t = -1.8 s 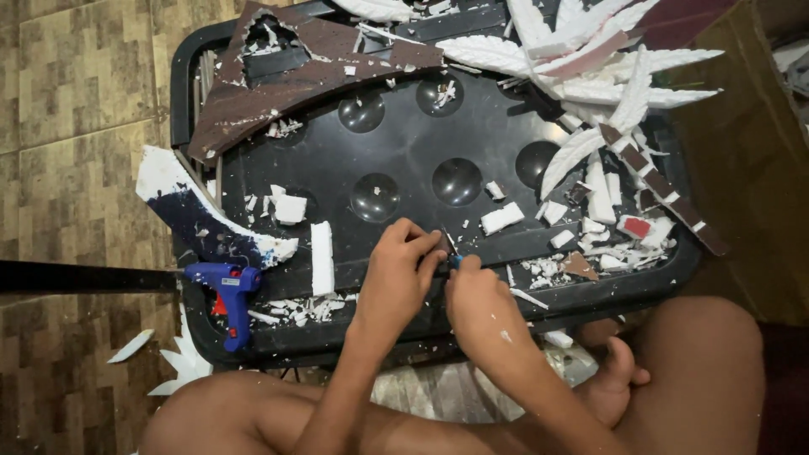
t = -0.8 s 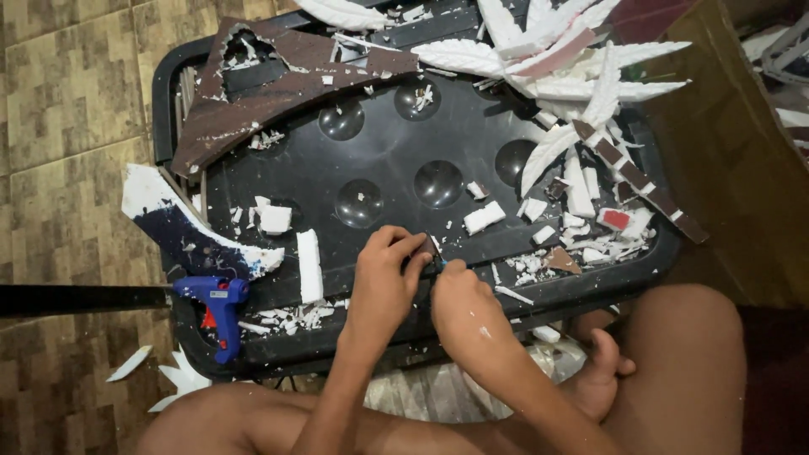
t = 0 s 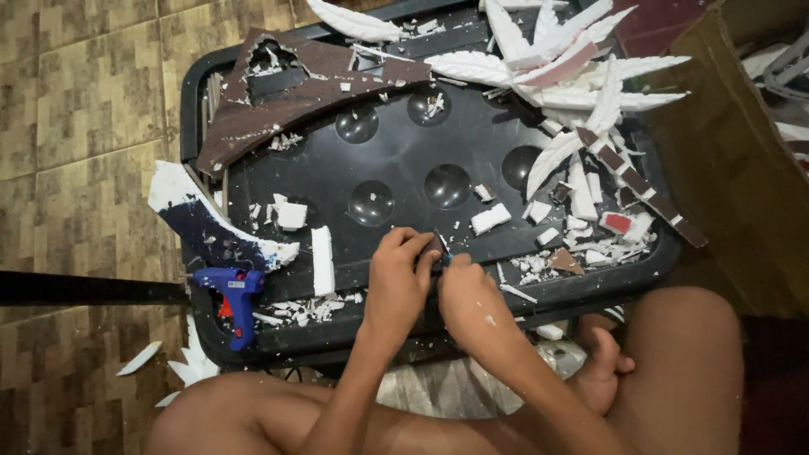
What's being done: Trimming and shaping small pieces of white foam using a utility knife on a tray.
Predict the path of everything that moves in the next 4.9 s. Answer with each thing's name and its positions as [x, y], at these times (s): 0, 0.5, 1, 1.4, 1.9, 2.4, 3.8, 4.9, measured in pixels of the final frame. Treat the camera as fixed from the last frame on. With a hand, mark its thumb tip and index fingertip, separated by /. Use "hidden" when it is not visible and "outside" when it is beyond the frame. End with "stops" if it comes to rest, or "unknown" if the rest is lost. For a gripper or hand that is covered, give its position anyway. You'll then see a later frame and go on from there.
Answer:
blue utility knife: [447, 258] [448, 262] [450, 263] [449, 259] [450, 264] [450, 264] [508, 253] [501, 272]
small brown-faced white foam block: [434, 245] [432, 248] [432, 247] [431, 247] [433, 250] [433, 245] [438, 242] [456, 254]
left hand: [435, 253]/[432, 239] [434, 254]/[431, 238] [432, 254]/[430, 238] [434, 254]/[431, 239] [435, 255]/[432, 240] [434, 252]/[432, 239] [434, 248]/[438, 233] [441, 248]/[460, 241]
right hand: [450, 278]/[459, 284] [447, 280]/[461, 282] [452, 284]/[464, 290] [446, 276]/[459, 282] [456, 290]/[463, 290] [461, 287]/[463, 289] [498, 262]/[509, 270] [472, 264]/[465, 234]

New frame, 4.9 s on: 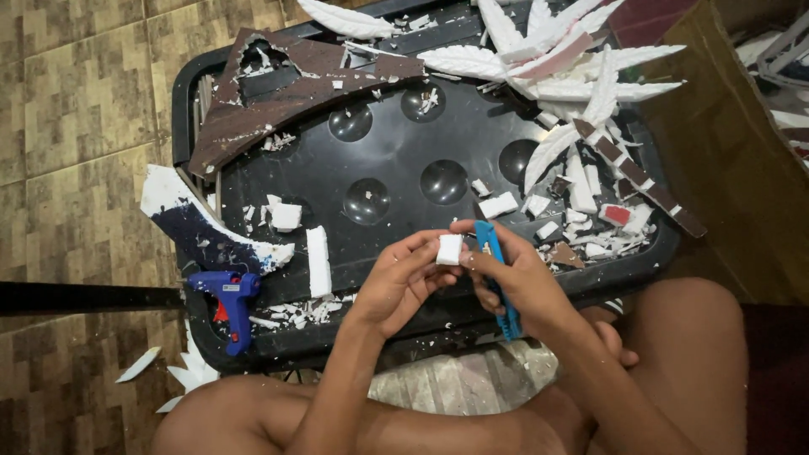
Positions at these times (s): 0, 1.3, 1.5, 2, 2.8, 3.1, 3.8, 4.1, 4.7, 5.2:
blue utility knife: [494, 265] [471, 265] [481, 266] [590, 171] [667, 365] [676, 340] [652, 313] [661, 328] [602, 282] [661, 339]
small brown-faced white foam block: [449, 249] [427, 229] [421, 227] [423, 247] [424, 295] [448, 283] [442, 241] [413, 237] [375, 202] [420, 243]
left hand: [434, 243]/[453, 235] [424, 243]/[422, 216] [422, 244]/[418, 211] [431, 275]/[421, 232] [414, 278]/[439, 270] [421, 257]/[467, 248] [418, 243]/[453, 218] [389, 248]/[428, 215] [339, 205]/[389, 177] [383, 245]/[418, 203]
right hand: [465, 258]/[458, 228] [457, 267]/[461, 268] [474, 274]/[478, 238] [702, 218]/[540, 203] [582, 332]/[570, 323] [575, 319]/[563, 291] [515, 314]/[548, 273] [516, 320]/[542, 278] [489, 267]/[501, 206] [561, 333]/[565, 269]

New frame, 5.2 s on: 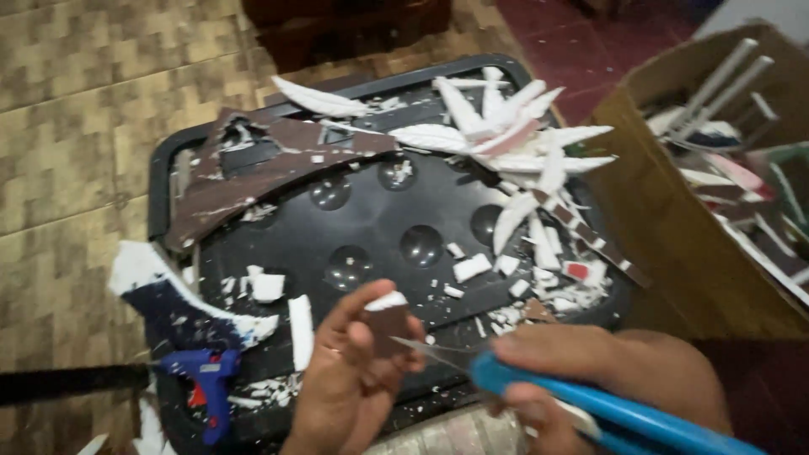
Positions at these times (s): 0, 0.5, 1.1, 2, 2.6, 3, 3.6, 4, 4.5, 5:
blue utility knife: [588, 411] [558, 402] [549, 401] [502, 396] [498, 401] [483, 394] [492, 399] stops
small brown-faced white foam block: [388, 325] [405, 333] [404, 323] [406, 324] [404, 323] [410, 335] [410, 337] [409, 329] stops
left hand: [355, 331]/[384, 285] [374, 341]/[402, 294] [373, 328]/[397, 286] [377, 334]/[398, 290] [375, 331]/[400, 289] [378, 331]/[415, 299] [379, 328]/[409, 301] [381, 335]/[401, 295] [386, 340]/[405, 305] [385, 334]/[404, 302]
right hand: [512, 409]/[511, 353] [528, 393]/[520, 367] [521, 406]/[517, 363] [495, 416]/[513, 379] [505, 424]/[522, 391] [494, 427]/[501, 393] [512, 435]/[507, 400] [510, 437]/[516, 395] [517, 435]/[519, 392] [517, 439]/[523, 396]

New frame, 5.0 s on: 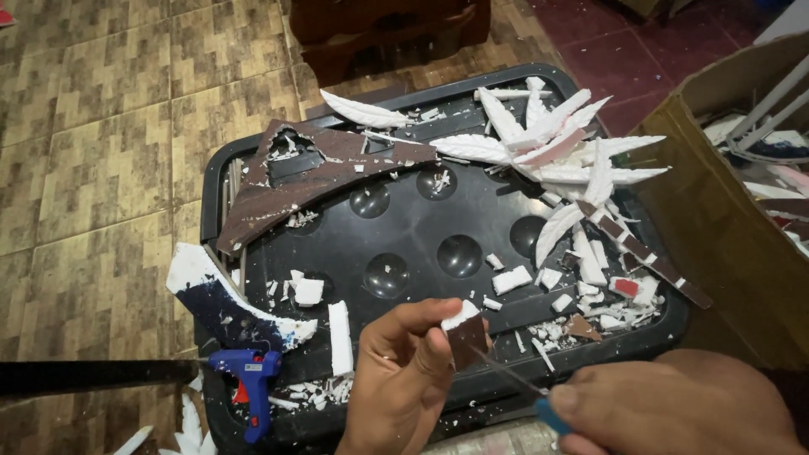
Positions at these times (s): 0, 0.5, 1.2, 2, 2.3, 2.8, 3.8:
left hand: [438, 338]/[455, 308] [434, 335]/[453, 307] [439, 335]/[458, 308] [447, 339]/[462, 310] [446, 339]/[460, 310] [452, 338]/[467, 309] [452, 346]/[469, 320]
right hand: [571, 454]/[579, 409] [576, 454]/[568, 411] outside/[577, 411] [580, 454]/[565, 412] [567, 450]/[569, 409] [555, 440]/[554, 399] [585, 448]/[576, 412]

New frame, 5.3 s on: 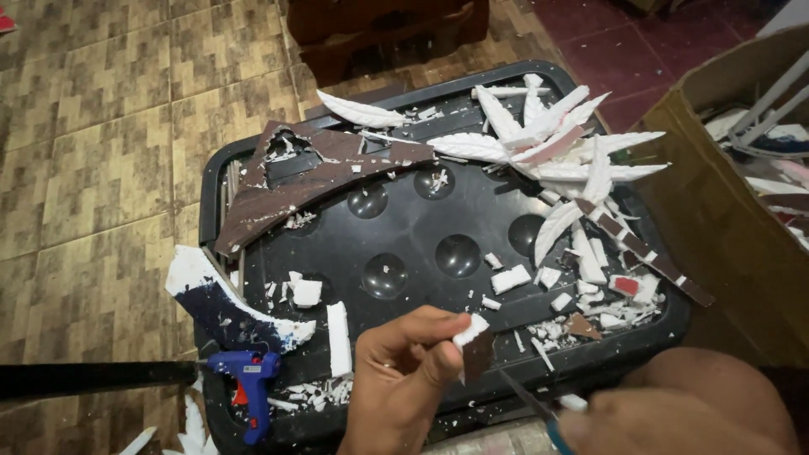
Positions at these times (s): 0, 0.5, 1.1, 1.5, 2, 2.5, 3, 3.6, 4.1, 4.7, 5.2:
blue utility knife: [555, 430] [546, 422] [560, 444] [502, 445] [526, 431] [511, 434] [504, 439] [504, 439] [496, 447] [488, 439] [499, 444]
small brown-faced white foam block: [474, 348] [475, 352] [439, 377] [391, 378] [419, 374] [422, 381] [424, 383] [425, 384] [418, 386] [413, 377] [423, 387]
left hand: [457, 355]/[469, 331] [454, 354]/[463, 342] [420, 353]/[454, 338] [372, 335]/[410, 354] [362, 332]/[436, 345] [368, 351]/[435, 345] [376, 363]/[439, 349] [374, 368]/[431, 345] [363, 361]/[415, 344] [362, 354]/[415, 339] [372, 364]/[427, 347]
right hand: [593, 452]/[567, 412] [578, 454]/[570, 422] [590, 431]/[589, 451] outside/[530, 435] outside/[544, 410] [539, 436]/[535, 423] outside/[517, 433] [538, 451]/[516, 433] [523, 427]/[530, 453] outside outside/[525, 453]

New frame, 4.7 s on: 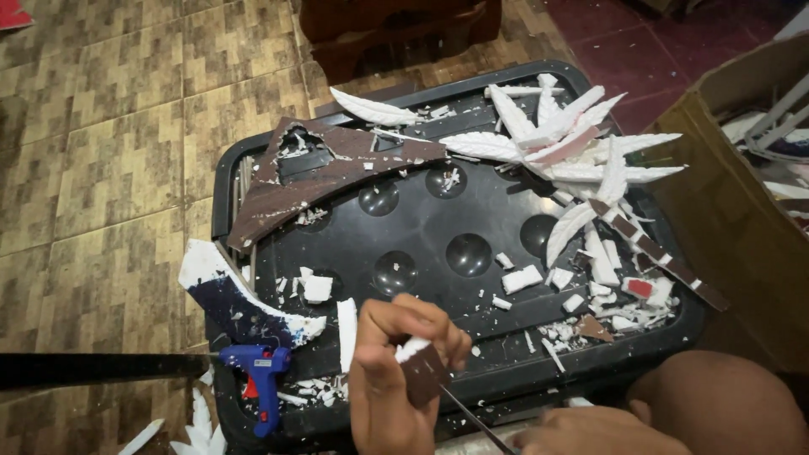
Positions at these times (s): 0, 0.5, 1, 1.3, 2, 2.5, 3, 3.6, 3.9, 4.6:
blue utility knife: [493, 437] [504, 443] [505, 442] [506, 442] [507, 442] [501, 440] [513, 444] [505, 443] [515, 439] [502, 446]
small brown-faced white foam block: [422, 372] [433, 382] [430, 378] [411, 363] [436, 380] [430, 377] [415, 367] [438, 384] [448, 383] [429, 372]
left hand: [372, 346]/[424, 334] [382, 357]/[436, 342] [379, 356]/[430, 338] [358, 345]/[410, 325] [386, 362]/[437, 340] [383, 356]/[429, 336] [370, 342]/[413, 327] [390, 371]/[436, 343] [405, 367]/[442, 341] [382, 358]/[425, 334]
right hand: outside outside/[530, 452] [531, 440]/[523, 453] outside [532, 428]/outside [527, 422]/outside outside [531, 423]/outside [535, 433]/[548, 449] [528, 434]/outside

